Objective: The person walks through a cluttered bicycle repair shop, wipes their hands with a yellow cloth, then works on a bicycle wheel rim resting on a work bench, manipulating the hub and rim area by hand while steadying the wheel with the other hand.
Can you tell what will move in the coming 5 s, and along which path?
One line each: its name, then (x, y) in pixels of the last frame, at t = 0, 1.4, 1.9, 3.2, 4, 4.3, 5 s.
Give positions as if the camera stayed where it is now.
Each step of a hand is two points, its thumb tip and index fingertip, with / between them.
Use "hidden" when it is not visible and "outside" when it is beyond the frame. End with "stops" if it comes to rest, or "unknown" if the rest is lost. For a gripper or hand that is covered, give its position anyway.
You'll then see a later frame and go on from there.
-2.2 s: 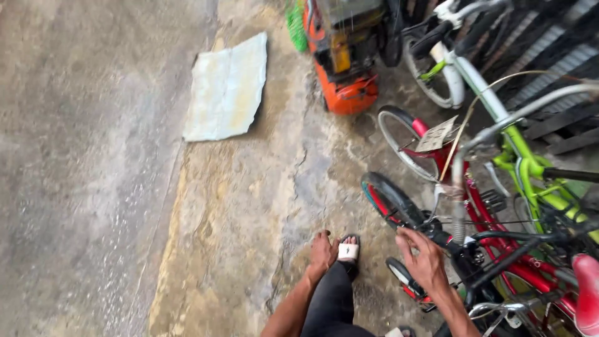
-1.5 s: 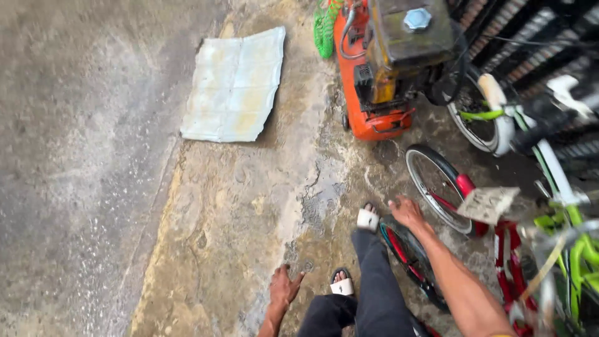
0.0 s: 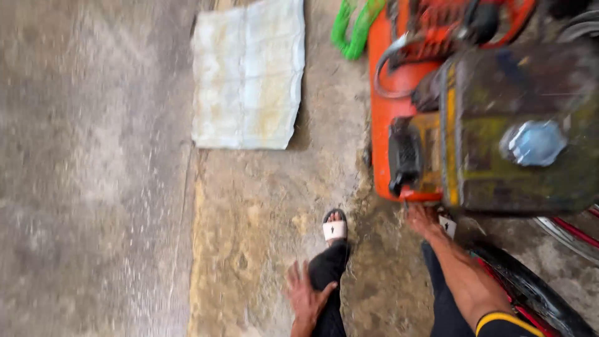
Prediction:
orange air compressor with engine: (477, 108) (502, 243) (494, 230) stops
left hand: (333, 280)/(304, 255) outside outside outside outside outside outside
right hand: (399, 208)/(406, 196) (435, 331)/(444, 303) outside outside outside outside outside

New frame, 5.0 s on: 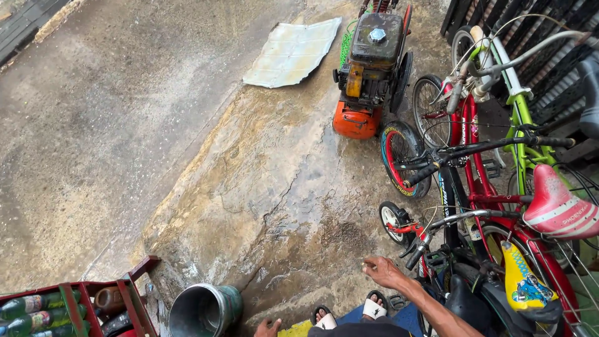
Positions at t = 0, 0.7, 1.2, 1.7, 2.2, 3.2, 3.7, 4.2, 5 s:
orange air compressor with engine: (371, 70) (371, 70) (371, 70) (371, 70) (371, 70) (371, 70) (360, 119) (361, 116) (356, 116)
left hand: (292, 309)/(276, 310) (274, 252)/(261, 256) (268, 201)/(258, 205) unknown
right hand: (359, 266)/(361, 256) (347, 123)/(354, 115) (346, 56)/(356, 43) (352, 37)/(360, 25) (360, 51)/(366, 37) (365, 137)/(369, 132) (370, 139)/(374, 137) (367, 138)/(371, 140) (358, 172)/(361, 174)

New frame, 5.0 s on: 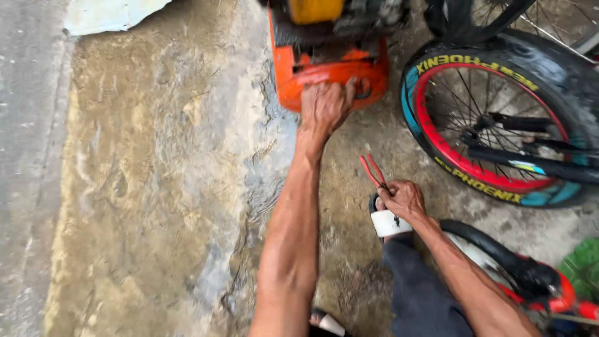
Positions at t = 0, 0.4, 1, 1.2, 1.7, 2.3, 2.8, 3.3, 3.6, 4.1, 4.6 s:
orange air compressor with engine: (332, 37) (346, 21) (410, 101) (402, 216) outside outside stops
red-handled pliers: (376, 176) (416, 221) outside outside outside outside outside outside outside hidden hidden
left hand: (359, 78)/(347, 86) (351, 131)/(337, 149) (380, 266)/(368, 245) (387, 313)/(369, 287) outside outside outside outside outside unknown
right hand: (372, 184)/(379, 183) (412, 232)/(421, 232) outside outside outside outside outside outside unknown

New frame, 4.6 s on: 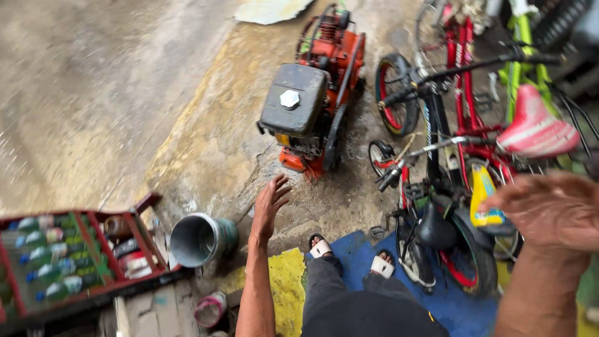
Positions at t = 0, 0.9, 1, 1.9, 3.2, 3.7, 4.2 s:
left hand: (270, 184)/(282, 177) (277, 267)/(241, 259) (263, 299)/(227, 294) outside outside outside outside
right hand: (593, 203)/(528, 171) (280, 247)/(275, 225) (265, 274)/(259, 251) outside outside outside unknown

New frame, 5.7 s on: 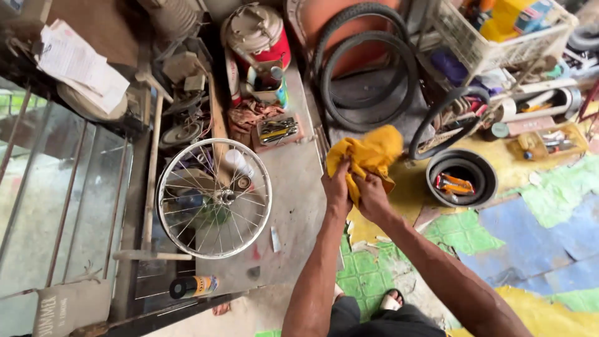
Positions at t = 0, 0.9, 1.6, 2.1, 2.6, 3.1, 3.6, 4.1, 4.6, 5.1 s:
yellow cloth: (367, 155) (431, 172) (423, 165) (450, 181) (339, 222) (425, 193) (394, 198) (417, 196) (417, 212) (440, 187)
left hand: (345, 158)/(347, 151) (423, 160)/(424, 152) (402, 153)/(420, 153) (411, 151)/(430, 167) (406, 192)/(415, 186) (427, 163)/(432, 166) (433, 183)/(432, 172) (425, 218)/(433, 204) (428, 177)/(427, 166) (462, 218)/(458, 199)
right hand: (353, 171)/(347, 167) (417, 194)/(409, 172) (405, 189)/(417, 156) (471, 160)/(463, 155) (337, 254)/(342, 222) (423, 215)/(430, 202) (392, 215)/(398, 194) (410, 206)/(407, 193) (448, 170)/(439, 162) (424, 185)/(427, 177)

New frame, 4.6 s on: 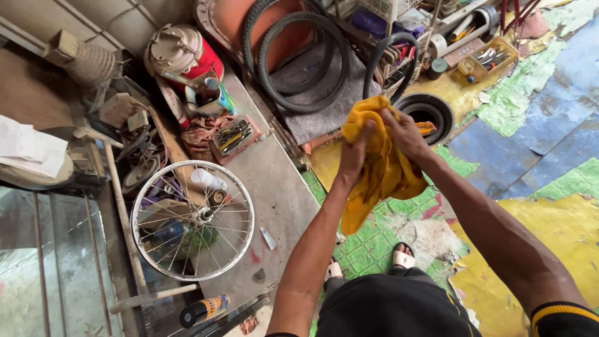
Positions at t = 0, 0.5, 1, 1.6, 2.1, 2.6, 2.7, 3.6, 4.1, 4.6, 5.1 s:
yellow cloth: (376, 161) (387, 130) (510, 221) (412, 144) (362, 128) (419, 164) (405, 169) (550, 213) (382, 153) (341, 140) (356, 119)
left hand: (367, 124)/(365, 116) (409, 149)/(400, 134) (533, 289)/(544, 252) (416, 146)/(406, 135) (352, 110)/(364, 106) (399, 122)/(412, 117) (393, 120)/(405, 116) (551, 282)/(565, 241) (372, 127)/(364, 123) (323, 109)/(331, 122) (331, 102)/(348, 95)
right hand: (382, 112)/(374, 108) (371, 134)/(372, 126) (397, 133)/(402, 131) (378, 114)/(368, 116) (388, 96)/(361, 95) (453, 36)/(422, 18) (451, 30)/(415, 12) (391, 130)/(398, 113) (363, 171)/(355, 155) (397, 92)/(369, 90) (398, 83)/(353, 75)

